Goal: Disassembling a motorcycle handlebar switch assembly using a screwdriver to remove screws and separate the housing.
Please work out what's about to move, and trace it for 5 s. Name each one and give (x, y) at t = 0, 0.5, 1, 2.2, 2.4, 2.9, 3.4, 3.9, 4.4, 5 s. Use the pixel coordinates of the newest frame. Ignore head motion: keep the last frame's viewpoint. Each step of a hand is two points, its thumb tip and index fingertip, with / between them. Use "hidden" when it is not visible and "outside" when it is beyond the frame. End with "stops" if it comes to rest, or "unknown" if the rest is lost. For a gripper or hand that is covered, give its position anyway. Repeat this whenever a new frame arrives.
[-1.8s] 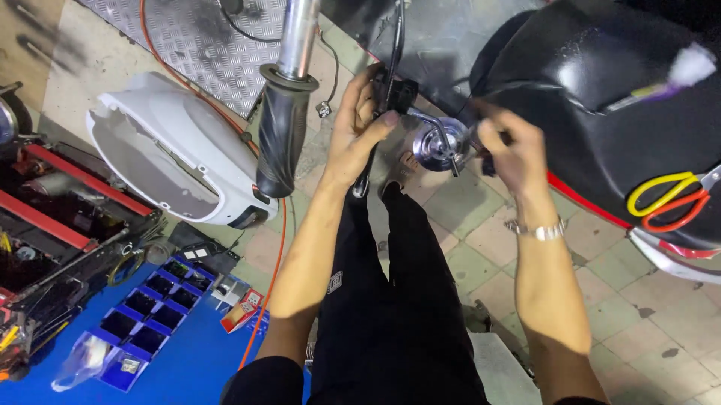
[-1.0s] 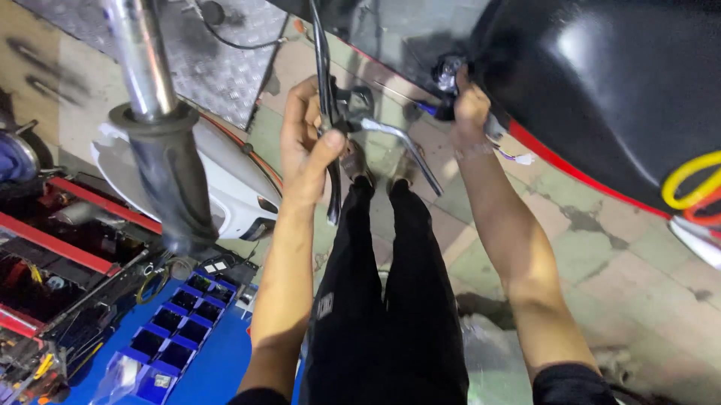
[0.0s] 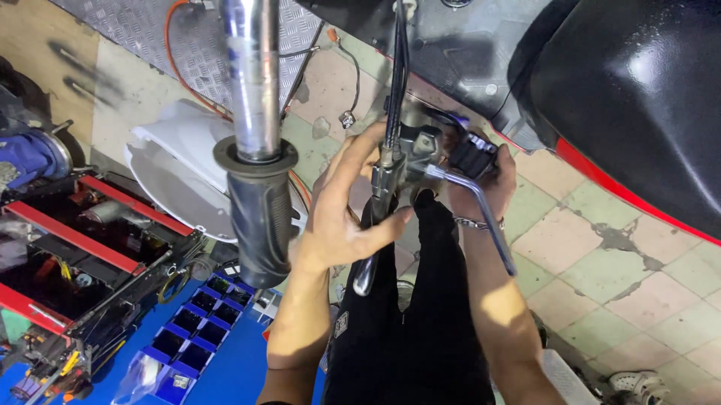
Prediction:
black switch housing with wire harness: (474, 155) (447, 153) (405, 158) (404, 142) (406, 142) (387, 145) (366, 148) (395, 168) (407, 186) (464, 217)
brake lever assembly with chrome mirror stem: (403, 158) (406, 204) (375, 193) (423, 180) (424, 180) (406, 185) (375, 183) (325, 184) (369, 192) (378, 223)
left hand: (414, 209)/(384, 121) (404, 244)/(391, 167) (372, 210)/(367, 159) (351, 193)/(345, 133) (348, 189)/(339, 131) (338, 193)/(323, 136) (353, 196)/(342, 140) (307, 189)/(320, 151) (353, 189)/(353, 149) (345, 197)/(382, 185)
right hand: (503, 142)/(471, 127) (483, 138)/(423, 110) (463, 141)/(392, 132) (441, 169)/(409, 153) (437, 173)/(408, 155) (416, 179)/(396, 152) (370, 188)/(365, 144) (347, 204)/(400, 148) (388, 241)/(420, 158) (497, 260)/(464, 186)

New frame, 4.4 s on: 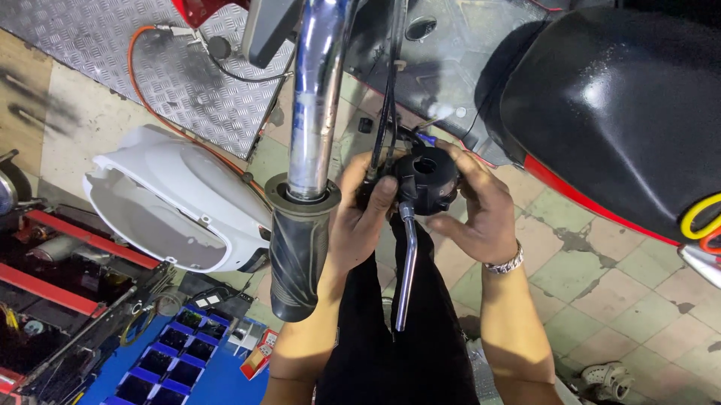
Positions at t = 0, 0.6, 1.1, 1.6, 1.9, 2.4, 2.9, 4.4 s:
black switch housing with wire harness: (437, 178) (494, 202) (502, 199) (510, 195) (508, 192) (507, 192) (497, 199) (468, 183)
brake lever assembly with chrome mirror stem: (400, 186) (415, 213) (422, 210) (431, 204) (431, 203) (432, 202) (426, 208) (425, 195)
left hand: (386, 183)/(382, 146) (385, 189)/(414, 177) (390, 179)/(420, 171) (401, 178)/(429, 167) (402, 177)/(430, 165) (402, 176)/(429, 164) (395, 179)/(424, 168) (427, 180)/(428, 163)
right hand: (421, 231)/(447, 151) (530, 239)/(491, 174) (538, 227)/(489, 171) (560, 213)/(512, 178) (552, 213)/(509, 169) (547, 219)/(512, 163) (534, 228)/(504, 182) (453, 221)/(482, 154)

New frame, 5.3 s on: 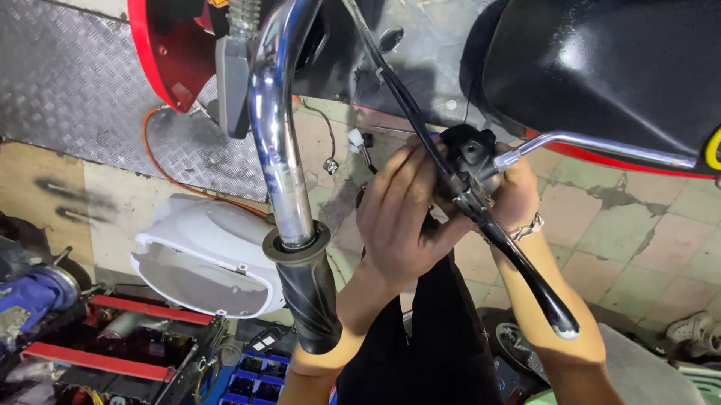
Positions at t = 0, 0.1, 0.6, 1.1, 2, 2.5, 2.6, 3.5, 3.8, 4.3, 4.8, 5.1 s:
black switch housing with wire harness: (464, 138) (468, 139) (462, 147) (462, 144) (463, 141) (460, 145) (459, 148) (493, 177) (491, 181) (482, 188) (449, 189) (438, 190)
brake lever assembly with chrome mirror stem: (469, 178) (476, 178) (469, 186) (471, 181) (471, 174) (466, 183) (452, 191) (384, 233) (387, 234) (377, 232) (396, 223) (394, 215)
left hand: (482, 201)/(440, 155) (480, 200)/(441, 155) (482, 212)/(433, 163) (480, 210)/(429, 160) (479, 203)/(429, 162) (474, 202)/(430, 162) (474, 197)/(431, 159) (420, 255)/(393, 197) (419, 259)/(396, 198) (420, 265)/(387, 196) (403, 220)/(413, 177) (436, 238)/(412, 169)
right hand: (506, 149)/(491, 147) (509, 152)/(492, 154) (496, 157)/(476, 166) (479, 168)/(468, 149) (477, 168)/(471, 161) (493, 151)/(477, 164) (492, 157)/(480, 162) (552, 158)/(458, 157) (546, 166)/(466, 162) (534, 184)/(469, 168) (473, 219)/(450, 173) (439, 220)/(444, 159)

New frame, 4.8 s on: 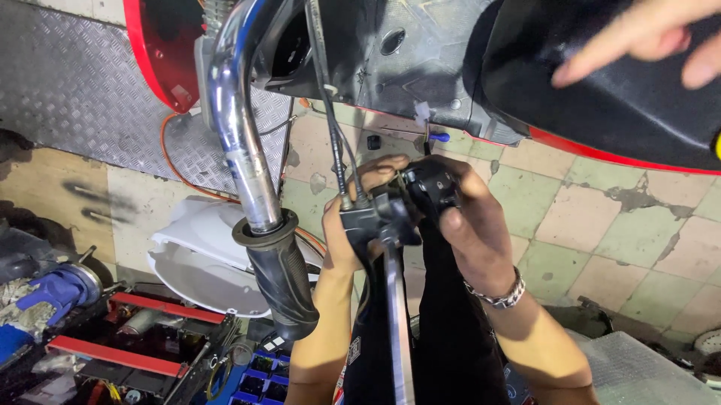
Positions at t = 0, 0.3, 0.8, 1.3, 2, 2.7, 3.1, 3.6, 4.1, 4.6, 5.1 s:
black switch housing with wire harness: (433, 187) (422, 187) (418, 195) (424, 194) (446, 144) (463, 148) (459, 144) (350, 266) (284, 287) (289, 278) (318, 245)
brake lever assembly with chrome mirror stem: (377, 220) (375, 212) (367, 212) (374, 214) (445, 182) (457, 185) (434, 191) (309, 188) (309, 188) hidden hidden
left hand: (386, 218)/(397, 176) (419, 235)/(395, 167) (401, 216)/(394, 172) (412, 227)/(399, 177) (442, 184)/(417, 159) (464, 200)/(419, 166) (441, 206)/(406, 165) (293, 226)/(299, 221) (273, 300)/(283, 306) (267, 272)/(283, 268) (292, 214)/(300, 214)
right hand: (456, 216)/(434, 171) (424, 218)/(429, 157) (398, 238)/(418, 161) (418, 241)/(421, 170) (487, 148)/(434, 112) (493, 140)/(468, 129) (493, 161)/(475, 156) (349, 276)/(357, 261) (288, 257)/(292, 249) (286, 263)/(293, 274) (315, 229)/(318, 233)

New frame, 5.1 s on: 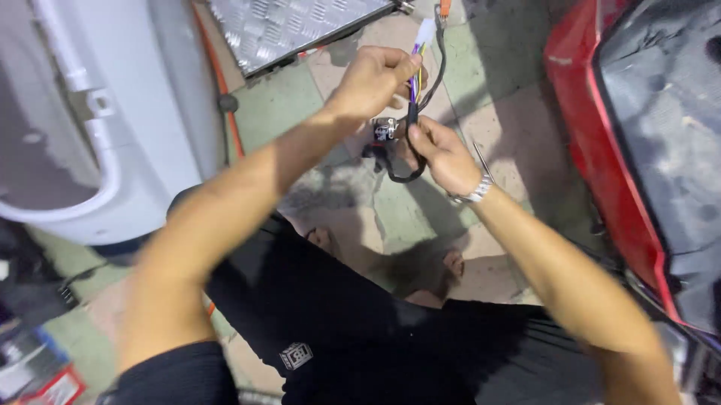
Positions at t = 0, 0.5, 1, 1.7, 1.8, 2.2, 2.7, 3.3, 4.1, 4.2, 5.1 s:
black switch housing with wire harness: (379, 153) (405, 174) (407, 178) (413, 188) (418, 184) (414, 174) (414, 165) (395, 158) (395, 161) (395, 161) (386, 155)
blue-handled screwdriver: (480, 158) (480, 158) (480, 158) (495, 166) (496, 167) (501, 170) (465, 217) (450, 188) (452, 191) (453, 191) (452, 185)
left hand: (418, 61)/(423, 81) (425, 137)/(423, 144) (396, 157)/(396, 146) (408, 189)/(415, 174) (413, 182)/(422, 174) (417, 179)/(419, 156) (406, 149)/(421, 144) (387, 139)/(405, 139) (386, 139)/(407, 142) (388, 141)/(407, 143) (384, 146)/(397, 143)
right hand: (413, 129)/(404, 140) (413, 188)/(407, 180) (441, 186)/(440, 190) (522, 117)/(519, 118) (511, 118)/(504, 121) (498, 180)/(508, 175) (472, 248)/(465, 247) (474, 235)/(473, 217) (474, 237)/(471, 222) (474, 238)/(471, 222) (464, 221)/(461, 217)

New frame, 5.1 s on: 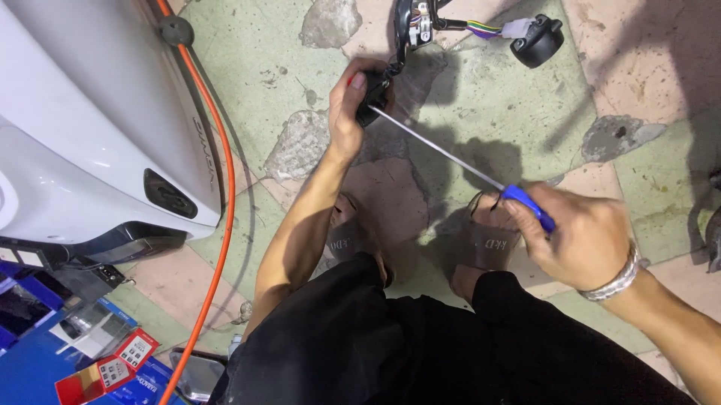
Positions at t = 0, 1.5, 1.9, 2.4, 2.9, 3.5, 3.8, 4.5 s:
black switch housing with wire harness: (371, 97) (367, 90) (389, 84) (391, 87) (396, 86) (415, 91) (418, 87) (427, 87)
blue-handled screwdriver: (473, 171) (487, 144) (488, 125) (506, 122) (505, 117) (473, 100) (487, 106) (464, 112)
left hand: (364, 82)/(390, 69) (346, 68)/(379, 60) (375, 67)/(395, 61) (375, 60)/(401, 55) (373, 57)/(402, 55) (391, 56)/(426, 66) (398, 48)/(426, 59) (409, 54)/(442, 61)
right hand: (513, 202)/(509, 192) (538, 156)/(530, 179) (506, 129)/(517, 146) (485, 125)/(496, 137) (457, 120)/(469, 114) (417, 84)/(420, 74) (407, 122)/(425, 88) (421, 118)/(431, 99)

